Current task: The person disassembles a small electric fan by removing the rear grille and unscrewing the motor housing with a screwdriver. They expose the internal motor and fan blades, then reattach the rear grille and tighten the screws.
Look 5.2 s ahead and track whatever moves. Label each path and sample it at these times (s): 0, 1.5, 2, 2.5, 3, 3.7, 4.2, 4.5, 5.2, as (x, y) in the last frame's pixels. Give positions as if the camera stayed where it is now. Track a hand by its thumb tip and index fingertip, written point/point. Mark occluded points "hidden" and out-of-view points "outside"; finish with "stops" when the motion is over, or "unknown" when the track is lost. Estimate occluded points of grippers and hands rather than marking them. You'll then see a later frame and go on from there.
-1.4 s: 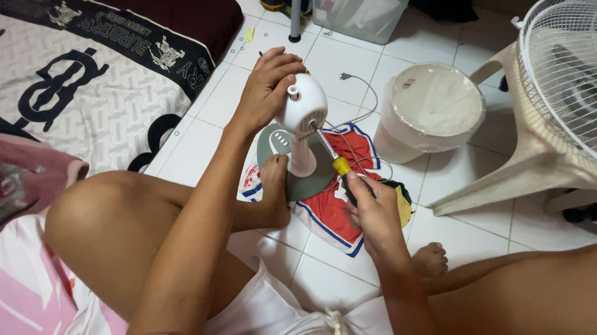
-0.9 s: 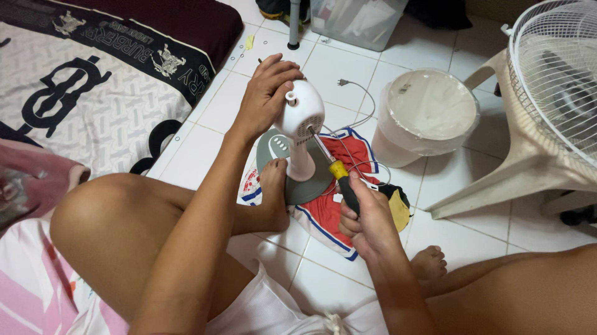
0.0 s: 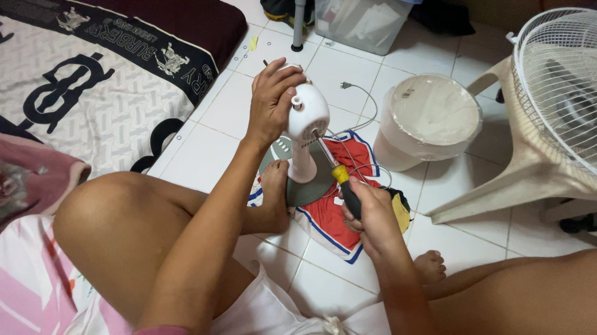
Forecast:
small white desk fan with grey base: (301, 146) (315, 133) (277, 131) (278, 135) (293, 141) (294, 144) (288, 151) stops
screwdriver with yellow and black handle: (340, 174) (341, 223) stops
white slotted plastic motor cover: hidden (356, 194) (356, 194) (358, 184) (369, 184) (325, 197) (323, 196) (327, 205) (329, 224)
left hand: (292, 90)/(303, 81) (322, 142)/(314, 129) (294, 118)/(283, 114) (289, 123)/(278, 118) (301, 133)/(291, 122) (300, 145)/(272, 107) (287, 139)/(285, 123) (290, 141)/(282, 118) (296, 143)/(289, 126)
right hand: (355, 179)/(342, 195) (344, 226)/(363, 217) (348, 210)/(359, 182) (351, 210)/(364, 176) (356, 182)/(394, 175) (308, 197)/(352, 168) (309, 202)/(349, 171) (314, 207)/(341, 173) (309, 155)/(306, 169)

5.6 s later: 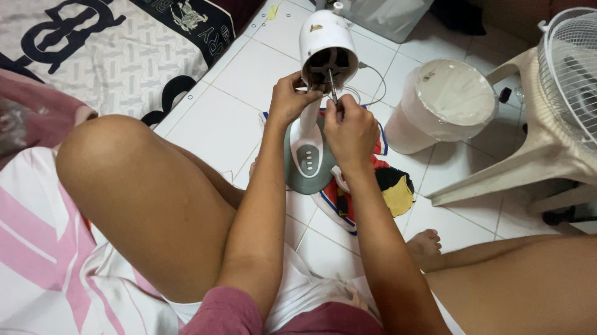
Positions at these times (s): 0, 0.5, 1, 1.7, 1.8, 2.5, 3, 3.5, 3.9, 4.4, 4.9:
left hand: (319, 95)/(313, 76) (319, 97)/(313, 78) (319, 97)/(313, 78) (323, 110)/(293, 68) (323, 111)/(292, 68) (290, 85)/(283, 56) (337, 17)/(327, 3) (339, 21)/(331, 13) (331, 19)/(325, 12) (336, 9)/(331, 6) (297, 90)/(293, 63)
right hand: (329, 103)/(338, 113) (333, 106)/(324, 120) (342, 97)/(328, 114) (343, 100)/(337, 115) (343, 100)/(339, 113) (360, 91)/(347, 108) (339, 93)/(348, 100) (340, 92)/(345, 98) (342, 92)/(346, 99) (341, 93)/(346, 101) (358, 86)/(343, 111)

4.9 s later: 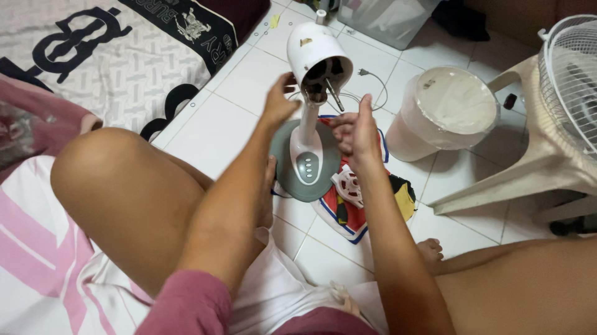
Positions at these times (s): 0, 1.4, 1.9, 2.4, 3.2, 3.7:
left hand: (299, 101)/(295, 75) (318, 112)/(310, 93) (318, 110)/(312, 97) (317, 112)/(313, 97) (315, 106)/(315, 95) (311, 106)/(313, 98)
right hand: (356, 98)/(341, 122) (330, 107)/(338, 115) (325, 108)/(334, 119) (331, 107)/(339, 115) (333, 107)/(340, 116) (373, 121)/(369, 130)

